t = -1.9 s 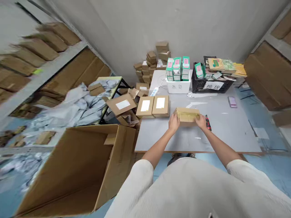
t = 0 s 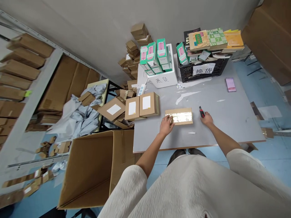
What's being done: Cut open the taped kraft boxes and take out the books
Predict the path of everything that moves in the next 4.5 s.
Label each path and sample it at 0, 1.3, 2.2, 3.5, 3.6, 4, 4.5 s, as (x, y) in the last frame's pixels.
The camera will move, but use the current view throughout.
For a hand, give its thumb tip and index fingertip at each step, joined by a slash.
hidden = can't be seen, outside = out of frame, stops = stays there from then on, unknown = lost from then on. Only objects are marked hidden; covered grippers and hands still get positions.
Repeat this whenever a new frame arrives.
red and black utility knife: (202, 113) (170, 120) (170, 120) (190, 117) (193, 117) (196, 117) (197, 116)
left hand: (173, 123)/(173, 116) (168, 130)/(173, 122) (169, 128)/(172, 122) (173, 124)/(173, 116) (173, 124)/(173, 117) (184, 125)/(185, 119) (187, 125)/(187, 116)
right hand: (202, 118)/(204, 114) (175, 119)/(175, 116) (176, 118)/(179, 118) (196, 115)/(196, 116) (198, 115)/(198, 116) (200, 116)/(200, 116) (200, 116)/(200, 116)

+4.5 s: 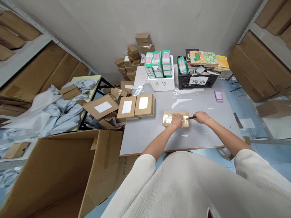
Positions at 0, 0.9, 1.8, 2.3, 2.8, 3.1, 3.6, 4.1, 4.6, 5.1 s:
red and black utility knife: (193, 117) (197, 121) (201, 123) (197, 121) (196, 120) (196, 120) (194, 115) (180, 113) (185, 118) (187, 108)
left hand: (182, 127)/(182, 119) (181, 127)/(182, 119) (181, 119)/(181, 115) (181, 118)/(182, 112) (182, 118)/(183, 112) (182, 118)/(183, 112) (182, 121)/(182, 115) (176, 125)/(175, 122) (174, 118)/(174, 117) (183, 125)/(183, 113)
right hand: (195, 118)/(195, 119) (194, 121)/(195, 123) (199, 123)/(200, 125) (198, 122)/(195, 120) (197, 122)/(195, 118) (197, 122)/(195, 118) (196, 117)/(194, 113) (182, 116)/(180, 114) (186, 120)/(186, 120) (187, 112)/(187, 110)

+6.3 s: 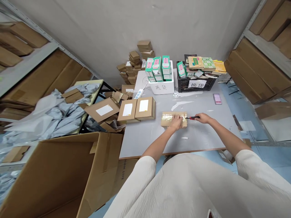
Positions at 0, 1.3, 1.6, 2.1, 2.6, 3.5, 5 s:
red and black utility knife: (195, 117) (198, 121) (195, 118) (193, 120) (192, 119) (193, 119) (202, 116)
left hand: (182, 127)/(182, 121) (182, 125)/(183, 116) (179, 118)/(181, 111) (179, 118)/(181, 111) (180, 117)/(181, 111) (180, 117)/(180, 112) (179, 119)/(179, 113)
right hand: (195, 119)/(195, 119) (195, 120)/(197, 122) (196, 117)/(195, 120) (193, 122)/(191, 119) (194, 122)/(192, 118) (194, 121)/(191, 118) (201, 121)/(203, 120)

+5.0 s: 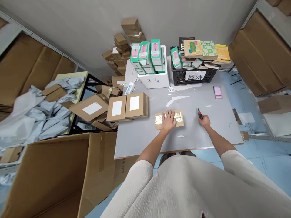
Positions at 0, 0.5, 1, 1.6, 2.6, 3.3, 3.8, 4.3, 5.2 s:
left hand: (174, 119)/(174, 111) (175, 119)/(175, 113) (160, 124)/(159, 118) (161, 125)/(160, 121) (159, 132)/(160, 132) (162, 133)/(166, 126) (162, 131)/(166, 125) (163, 130)/(167, 126) (161, 132)/(162, 113)
right hand: (199, 118)/(201, 117) (195, 117)/(197, 114) (178, 118)/(176, 112) (179, 108)/(180, 105) (179, 117)/(180, 114) (175, 120)/(179, 110) (176, 121)/(179, 110) (176, 121)/(179, 110) (179, 119)/(179, 109)

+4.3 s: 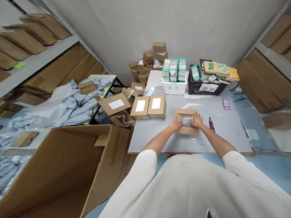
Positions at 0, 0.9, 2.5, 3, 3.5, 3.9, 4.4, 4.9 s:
small taped kraft box: (187, 122) (186, 122) (186, 116) (186, 117) (187, 117) (187, 111) (186, 108) (187, 108)
small pink illustrated book: hidden hidden hidden hidden hidden (186, 112) (193, 104) (184, 125)
translucent wrapping sleeve: (186, 122) (186, 122) (191, 116) (188, 118) (186, 119) (186, 110) (192, 106) (184, 119)
left hand: (179, 129)/(183, 126) (178, 130)/(180, 114) (179, 128)/(177, 112) (179, 128)/(177, 112) (180, 128)/(177, 112) (182, 122)/(178, 107) (183, 112)/(179, 105) (182, 123)/(179, 122)
right hand: (191, 122)/(194, 113) (195, 119)/(194, 112) (181, 124)/(177, 122) (186, 125)/(182, 124) (187, 122)/(186, 122) (189, 109)/(189, 110) (197, 102)/(195, 101) (190, 130)/(185, 126)

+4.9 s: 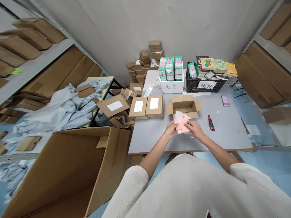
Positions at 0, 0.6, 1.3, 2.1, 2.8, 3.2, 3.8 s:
small pink illustrated book: (182, 124) (183, 128) (199, 119) (201, 115) (190, 115) (183, 115) (180, 115)
translucent wrapping sleeve: (181, 118) (180, 123) (179, 115) (184, 107) (178, 101) stops
left hand: (180, 122)/(177, 121) (180, 126)/(177, 125) (171, 113)/(169, 112) (181, 106)/(180, 105) (184, 112)/(184, 111) (180, 115)/(179, 115) (177, 112)/(178, 114)
right hand: (188, 128)/(183, 125) (190, 131)/(185, 129) (205, 119)/(203, 118) (207, 115)/(205, 115) (196, 112)/(194, 112) (187, 117)/(187, 116) (182, 120)/(181, 116)

